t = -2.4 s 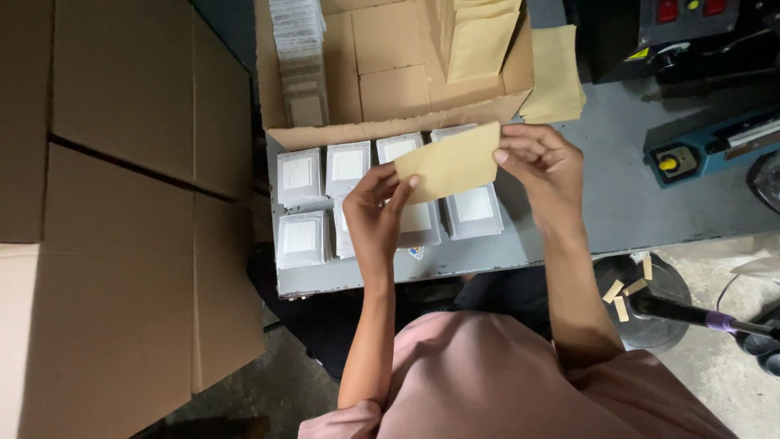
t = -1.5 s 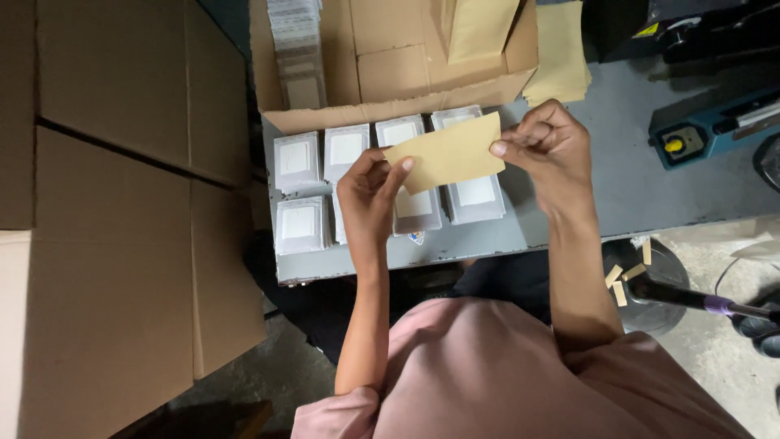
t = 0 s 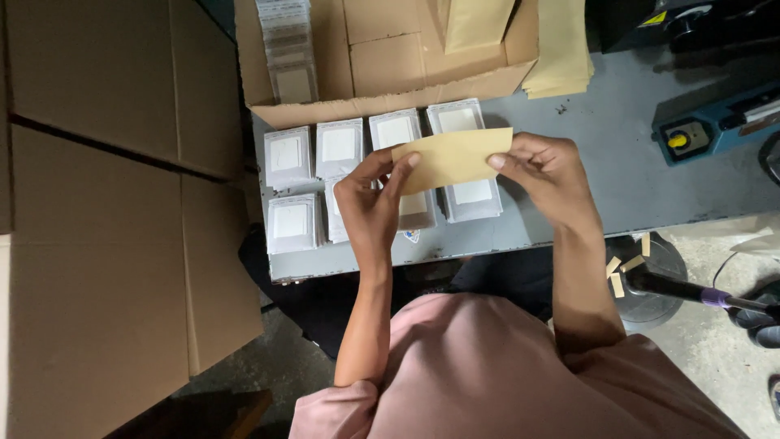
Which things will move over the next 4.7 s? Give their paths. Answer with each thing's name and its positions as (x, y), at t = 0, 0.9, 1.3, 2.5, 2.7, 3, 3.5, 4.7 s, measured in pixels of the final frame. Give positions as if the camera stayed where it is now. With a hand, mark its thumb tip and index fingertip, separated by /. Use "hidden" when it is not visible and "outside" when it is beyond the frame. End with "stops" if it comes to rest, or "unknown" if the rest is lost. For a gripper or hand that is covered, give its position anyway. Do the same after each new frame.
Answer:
tan paper envelope: (452, 159) (467, 142) (460, 159) (401, 151) (397, 151) (392, 149) (388, 149) (377, 157)
clear sachet with white square: (472, 193) (472, 193) (472, 193) (472, 193) (472, 193) (472, 193) (472, 193) (489, 188)
left hand: (421, 156)/(415, 151) (423, 168)/(410, 148) (419, 168)/(404, 141) (416, 165)/(356, 112) (419, 171)/(358, 113) (426, 164)/(351, 112) (419, 162)/(339, 115) (393, 168)/(326, 131)
right hand: (489, 159)/(487, 159) (522, 132)/(508, 139) (515, 142)/(502, 155) (439, 203)/(433, 166) (433, 194)/(433, 174) (437, 190)/(433, 159) (484, 171)/(477, 159) (500, 205)/(519, 197)

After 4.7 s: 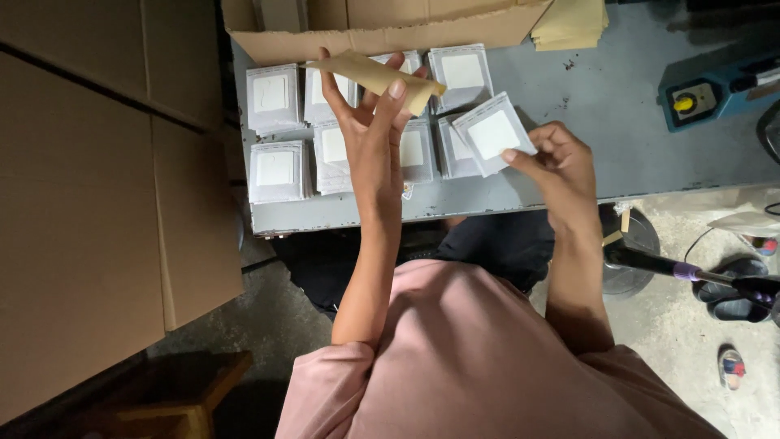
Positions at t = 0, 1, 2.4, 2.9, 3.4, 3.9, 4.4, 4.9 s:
tan paper envelope: (379, 78) (412, 86) (463, 87) (457, 94) (467, 102) (476, 96) (460, 105) (403, 87)
clear sachet with white square: (494, 134) (476, 142) stops
left hand: (400, 86)/(321, 48) (422, 94)/(361, 44) (411, 87)/(411, 82) (435, 99)/(428, 93) (416, 95)/(425, 100) (430, 102)/(427, 84) (406, 94)/(409, 94) (443, 110)/(370, 45)
right hand: (505, 153)/(525, 145) (497, 142)/(501, 145) (514, 97)/(529, 84) (501, 95)/(510, 94) (518, 93)/(506, 107) (529, 101)/(508, 91) (521, 102)/(501, 101) (433, 157)/(430, 105)

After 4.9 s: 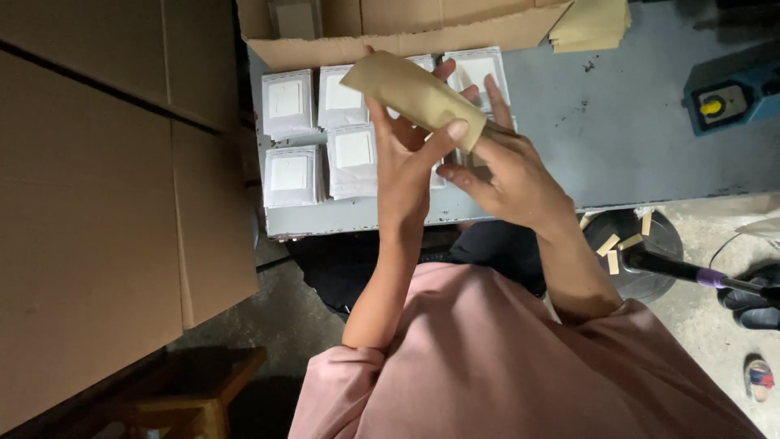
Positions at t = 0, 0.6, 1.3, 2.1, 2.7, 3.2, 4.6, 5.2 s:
tan paper envelope: (416, 96) (415, 102) (368, 99) (378, 94) (378, 79) (401, 74) (470, 88) (436, 66)
clear sachet with white square: (494, 149) (494, 149) (498, 145) (470, 96) (464, 66) hidden hidden hidden
left hand: (455, 122)/(383, 54) (452, 113)/(361, 60) (396, 101)/(316, 70) (363, 94)/(334, 78) (381, 84)/(321, 77) (396, 70)/(346, 73) (452, 78)/(437, 62) (383, 39)/(394, 41)
right hand: (445, 166)/(443, 114) (467, 155)/(472, 116) (493, 163)/(524, 144) (474, 89)/(501, 84) (457, 77)/(465, 63) (471, 80)/(489, 48) (497, 62)/(492, 78) (464, 112)/(464, 117)

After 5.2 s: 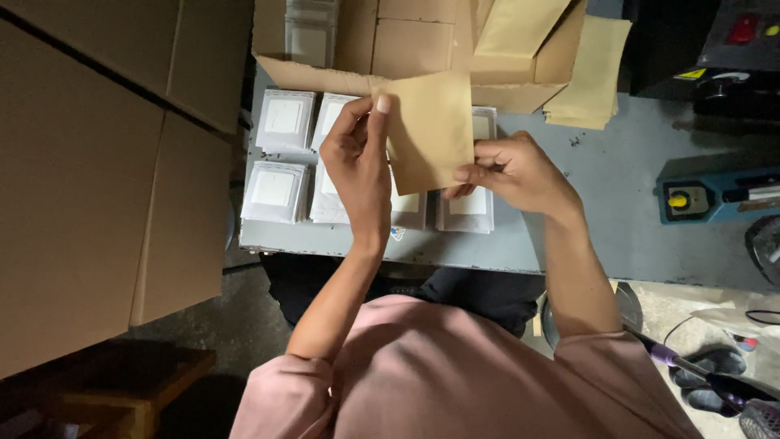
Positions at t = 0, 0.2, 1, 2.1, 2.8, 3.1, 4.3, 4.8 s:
tan paper envelope: (427, 130) (442, 140) (486, 148) (547, 43) (521, 42) (523, 43) (524, 17) (524, 17)
tan paper envelope: (594, 67) (594, 67) (594, 67) (594, 67) (594, 67) (594, 67) (598, 78) (647, 103)
left hand: (379, 100)/(390, 103) (402, 108)/(407, 106) (448, 95)/(455, 108) (522, 15)/(515, 16) (489, 9)/outside (481, 11)/(509, 0) (474, 46)/(478, 33) (522, 70)/(504, 23)
right hand: (447, 176)/(446, 179) (472, 142)/(467, 141) (514, 109)/(521, 130) (611, 12)/(615, 7) (573, 11)/(581, 1) (570, 12)/(579, 5) (588, 105)/(620, 104) (681, 125)/(670, 116)

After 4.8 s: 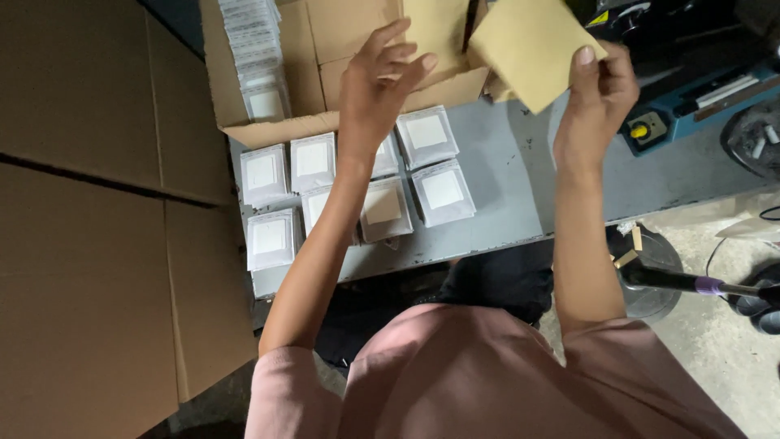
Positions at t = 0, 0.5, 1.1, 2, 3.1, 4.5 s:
tan paper envelope: (534, 46) (431, 35) (377, 60) (361, 87) (374, 92) (373, 109)
left hand: (431, 58)/(408, 26) (376, 58)/(377, 50) (354, 71)/(342, 82) (333, 99)/(331, 96) (349, 126)/(343, 121) (324, 125)/(328, 126)
right hand: (584, 56)/(578, 52) (465, 38)/(473, 18) (412, 51)/(418, 19) (414, 76)/(433, 54) (410, 77)/(424, 75) (420, 94)/(400, 82)

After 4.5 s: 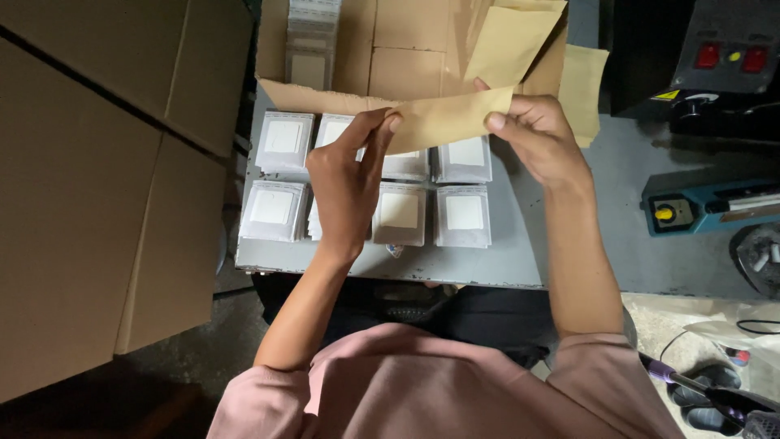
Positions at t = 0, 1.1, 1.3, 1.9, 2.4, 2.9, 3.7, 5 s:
tan paper envelope: (446, 119) (443, 127) (466, 65) (390, 117) (375, 116) (370, 121) (377, 125) (425, 113)
clear sachet with white square: (463, 212) (463, 212) (463, 212) (463, 212) (463, 212) (467, 218) (524, 164) (501, 128)
left hand: (393, 121)/(392, 122) (383, 112)/(393, 113) (390, 124)/(359, 85) (418, 127)/(325, 77) (392, 115)/(318, 81) (383, 124)/(321, 90) (380, 120)/(332, 96) (458, 106)/(368, 89)
right hand: (492, 119)/(472, 99) (496, 114)/(493, 126) (497, 116)/(488, 72) (432, 175)/(425, 143) (483, 185)/(501, 166) (472, 228)/(492, 216) (514, 177)/(550, 157) (498, 125)/(507, 119)

